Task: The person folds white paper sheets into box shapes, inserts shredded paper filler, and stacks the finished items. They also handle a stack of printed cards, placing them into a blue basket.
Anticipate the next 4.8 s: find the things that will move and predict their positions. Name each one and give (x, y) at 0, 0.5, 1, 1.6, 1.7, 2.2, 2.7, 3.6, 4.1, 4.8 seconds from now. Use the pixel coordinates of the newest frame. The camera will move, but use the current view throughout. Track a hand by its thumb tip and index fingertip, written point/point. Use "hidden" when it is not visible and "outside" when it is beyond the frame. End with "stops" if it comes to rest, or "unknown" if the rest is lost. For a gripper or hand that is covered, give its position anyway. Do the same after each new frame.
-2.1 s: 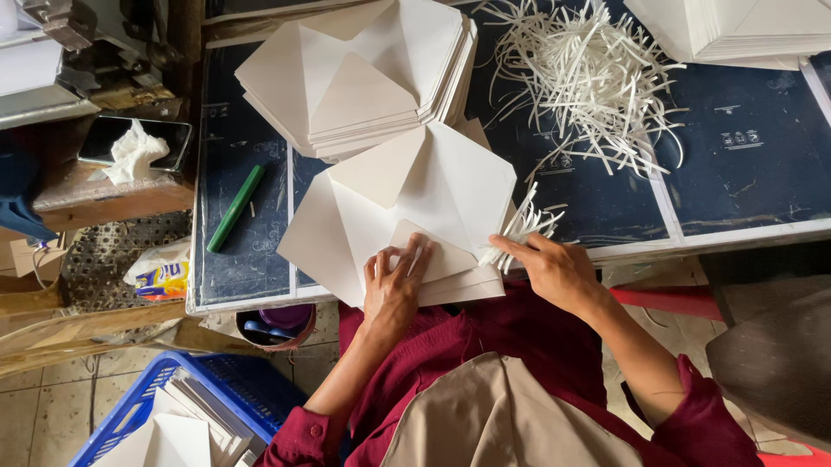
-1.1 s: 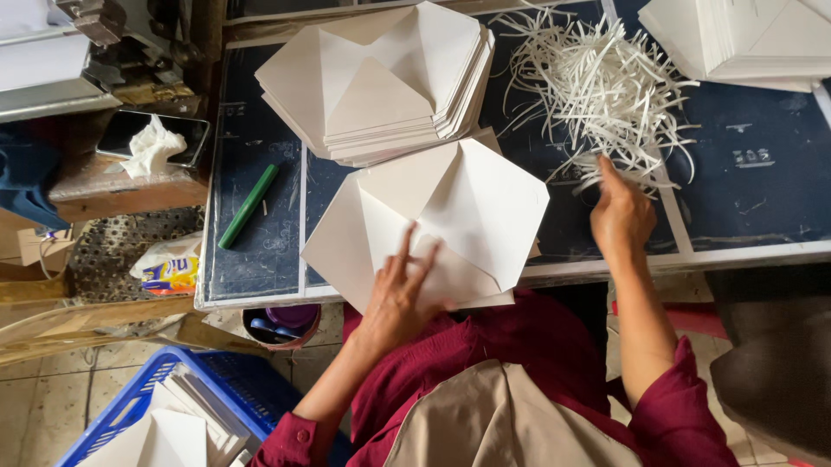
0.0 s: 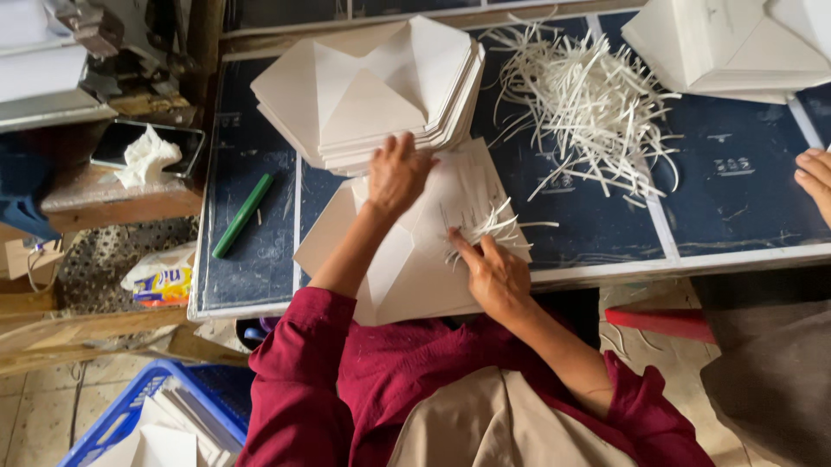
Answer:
white paper envelope blank: (403, 246) (431, 232) (431, 232) (431, 232) (431, 232) (431, 232) hidden hidden hidden hidden
white paper envelope blank: (364, 80) (321, 39) (322, 56) (361, 58) (361, 53) (405, 129) (411, 234) stops
bunch of white paper strips: (491, 230) (489, 226) (488, 228) (489, 227) (487, 224) (494, 225) (514, 189) (488, 167) (503, 195) (525, 243)
left hand: (445, 166)/(436, 157) (385, 84)/(309, 33) (367, 102)/(345, 63) (368, 117)/(345, 95) (390, 111)/(350, 50) (396, 208)/(416, 173) (436, 305)/(468, 267) (434, 308)/(466, 272) (427, 309)/(454, 273) (421, 304)/(450, 271)
right hand: (477, 269)/(451, 241) (489, 261)/(456, 233) (486, 256)/(456, 233) (479, 263)/(455, 235) (479, 263)/(456, 233) (478, 260)/(457, 233) (491, 215)/(478, 188) (479, 178)/(467, 162) (492, 215)/(481, 186) (529, 274)/(500, 257)

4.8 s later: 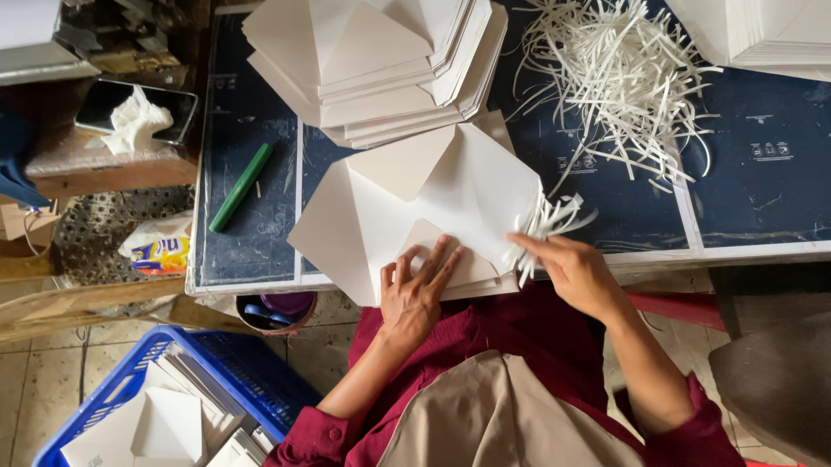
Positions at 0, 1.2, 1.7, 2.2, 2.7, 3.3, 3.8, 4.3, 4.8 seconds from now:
red-handled cutter: hidden hidden (600, 121) (612, 132) (625, 143) (593, 168) (631, 145) (614, 150) (622, 199)
bunch of white paper strips: (543, 231) (527, 228) (616, 92) hidden hidden hidden hidden hidden hidden
right hand: (544, 264)/(515, 245) (542, 254)/(501, 244) (585, 132)/(627, 75) (542, 198)/(575, 116) (595, 140)/(616, 157) (559, 181)/(569, 130) (611, 147)/(629, 130) (589, 147)/(597, 131) (578, 210)/(636, 160)

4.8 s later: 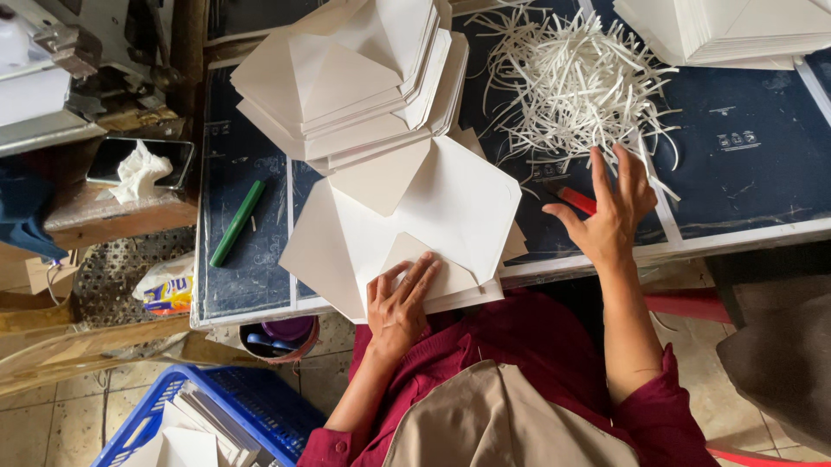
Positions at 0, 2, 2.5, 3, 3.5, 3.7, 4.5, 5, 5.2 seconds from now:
red-handled cutter: (571, 198) (571, 198) (568, 204) (532, 185) (466, 216) (458, 214) (458, 197) (458, 186) (453, 162)
white paper envelope blank: (400, 228) (400, 220) (419, 225) (413, 233) (400, 237) (392, 234) hidden hidden hidden
white paper envelope blank: (334, 54) (334, 54) (330, 61) (327, 54) (327, 54) (327, 54) (389, 215) (391, 238) (388, 239)
left hand: (417, 299)/(441, 272) (510, 269)/(496, 265) (389, 99)/(346, 67) (465, 289)/(431, 220) (455, 281)/(435, 231) (389, 187)/(387, 162) (425, 270)/(427, 248) (470, 312)/(438, 282) (470, 314)/(442, 276)
right hand: (547, 213)/(594, 161) (514, 253)/(507, 234) (567, 220)/(581, 204) (532, 202)/(536, 176) (451, 252)/(448, 190) (445, 263)/(444, 199) (452, 247)/(463, 203) (476, 205)/(464, 175) (467, 185)/(456, 168)

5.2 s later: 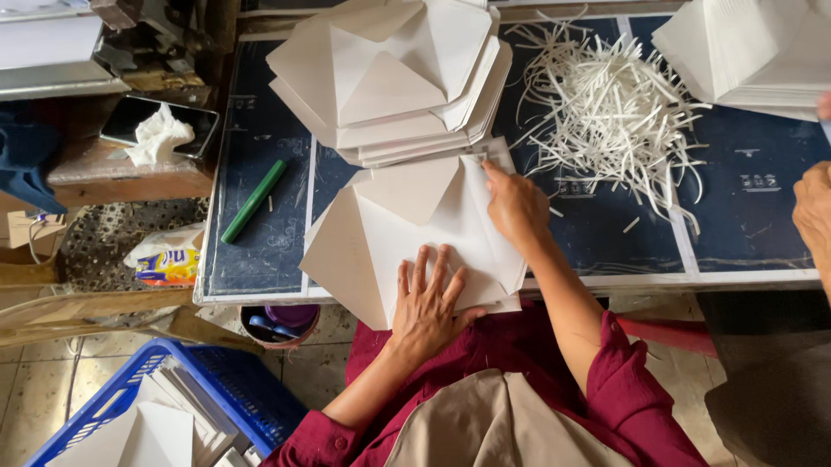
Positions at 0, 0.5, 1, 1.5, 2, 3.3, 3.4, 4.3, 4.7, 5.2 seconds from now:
red-handled cutter: (488, 166) (496, 165) (536, 282) hidden hidden hidden hidden hidden hidden (532, 291)
white paper envelope blank: (415, 236) (419, 232) (427, 226) (431, 228) (427, 233) (412, 268) (412, 268) hidden hidden hidden
white paper envelope blank: (379, 58) (379, 58) (379, 58) (379, 58) (379, 58) (451, 145) (454, 139) (448, 241) (435, 247) (415, 230)
bunch of white paper strips: hidden hidden hidden hidden (519, 193) hidden hidden hidden (528, 179) (532, 269)
left hand: (487, 321)/(462, 279) (470, 298)/(458, 275) (467, 295)/(449, 223) (463, 296)/(460, 233) (475, 295)/(470, 252) (394, 222)/(428, 165) (403, 212)/(427, 168) (450, 324)/(490, 289) (455, 325)/(485, 286) (429, 300)/(454, 265)
right hand: (494, 191)/(484, 173) (503, 180)/(493, 161) (545, 298)/(521, 282) (555, 262)/(536, 242) (503, 234)/(491, 206) (503, 245)/(497, 239) (503, 241)/(497, 236) (578, 232)/(568, 195) (541, 196)/(532, 173) (541, 308)/(508, 296)

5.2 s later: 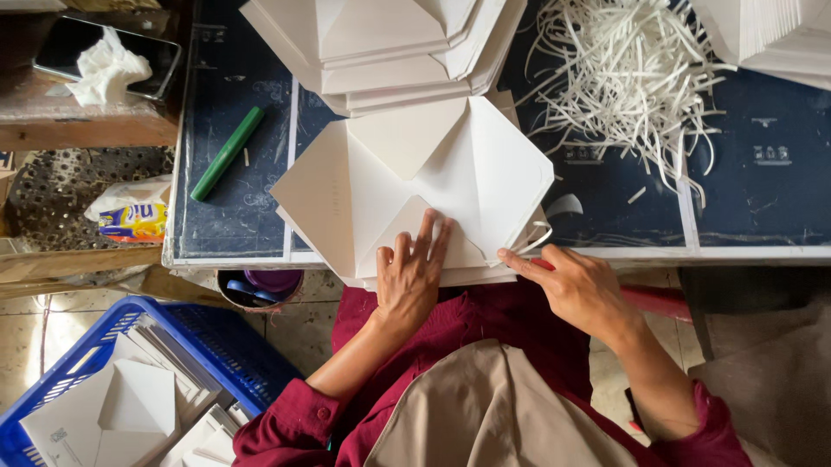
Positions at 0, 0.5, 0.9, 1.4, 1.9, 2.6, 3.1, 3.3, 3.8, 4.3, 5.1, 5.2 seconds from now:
red-handled cutter: (532, 262) (537, 256) hidden hidden hidden hidden hidden hidden hidden (541, 248) hidden hidden
white paper envelope blank: (413, 192) (418, 189) (436, 189) (437, 197) (425, 217) (425, 217) hidden hidden hidden hidden hidden hidden
white paper envelope blank: (364, 16) (364, 16) (364, 16) (364, 16) outside (466, 56) (433, 202) (423, 207) (420, 195) (409, 184) (402, 193) (405, 192)
bunch of white paper strips: (532, 237) (527, 237) (596, 171) (534, 159) (524, 163) (529, 163) (575, 162) (543, 136) (540, 180) (536, 229) (538, 162) (511, 171)
left hand: (421, 267)/(450, 230) (423, 271)/(450, 232) (442, 269)/(442, 221) (470, 253)/(460, 194) (419, 102)/(410, 25) (452, 155)/(444, 78) (450, 294)/(447, 240) (447, 285)/(454, 245) (432, 281)/(456, 246) (407, 266)/(429, 230) (464, 267)/(436, 193) (443, 244)/(427, 182)
right hand: (538, 278)/(505, 265) (544, 271)/(510, 264) (594, 210)/(577, 184) (501, 193)/(491, 163) (503, 202)/(487, 166) (502, 198)/(491, 174) (541, 178)/(533, 144) (505, 153)/(492, 128) (511, 143)/(502, 120) (546, 259)/(508, 250) (506, 197)/(491, 167) (495, 200)/(475, 168)

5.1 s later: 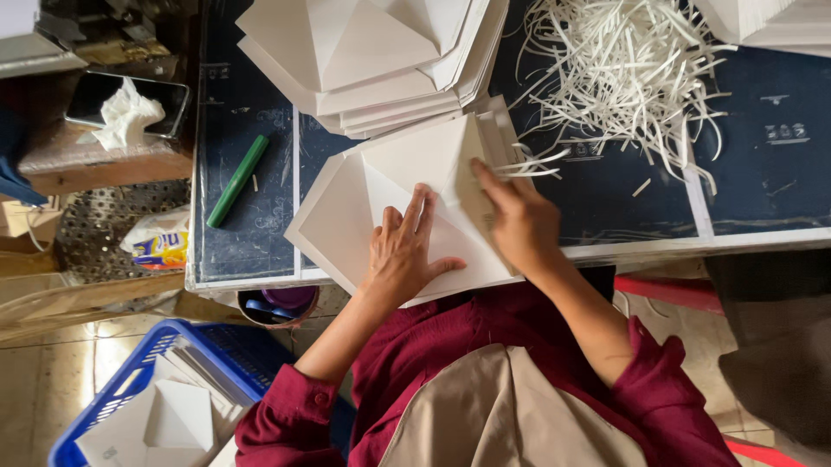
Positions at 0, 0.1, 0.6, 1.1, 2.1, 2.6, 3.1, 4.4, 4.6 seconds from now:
white paper envelope blank: (396, 208) (400, 206) (414, 214) hidden hidden hidden hidden hidden hidden
white paper envelope blank: (353, 26) (353, 26) (386, 38) (426, 209) (404, 201) (404, 199) (412, 204) (415, 219) (415, 219)
white paper envelope blank: hidden hidden hidden (342, 49) (342, 49) (342, 49) (342, 49) (382, 23) (394, 27)
bunch of white paper strips: (526, 166) (501, 176) (500, 178) (579, 166) (538, 227) (537, 216) (595, 163) (510, 177) (515, 174)
left hand: (463, 274)/(431, 204) (443, 253)/(423, 194) (371, 68)/(373, 41) (437, 266)/(426, 231) (418, 247)/(413, 214) (421, 246)/(407, 202) (430, 265)/(421, 193) (418, 123)/(391, 23) (414, 119)/(414, 69)
right hand: (499, 202)/(481, 175) (488, 206)/(465, 177) (493, 213)/(465, 181) (546, 187)/(531, 149) (542, 262)/(500, 252) (541, 252)/(498, 243) (573, 192)/(554, 165) (509, 209)/(491, 171) (508, 213)/(492, 172)

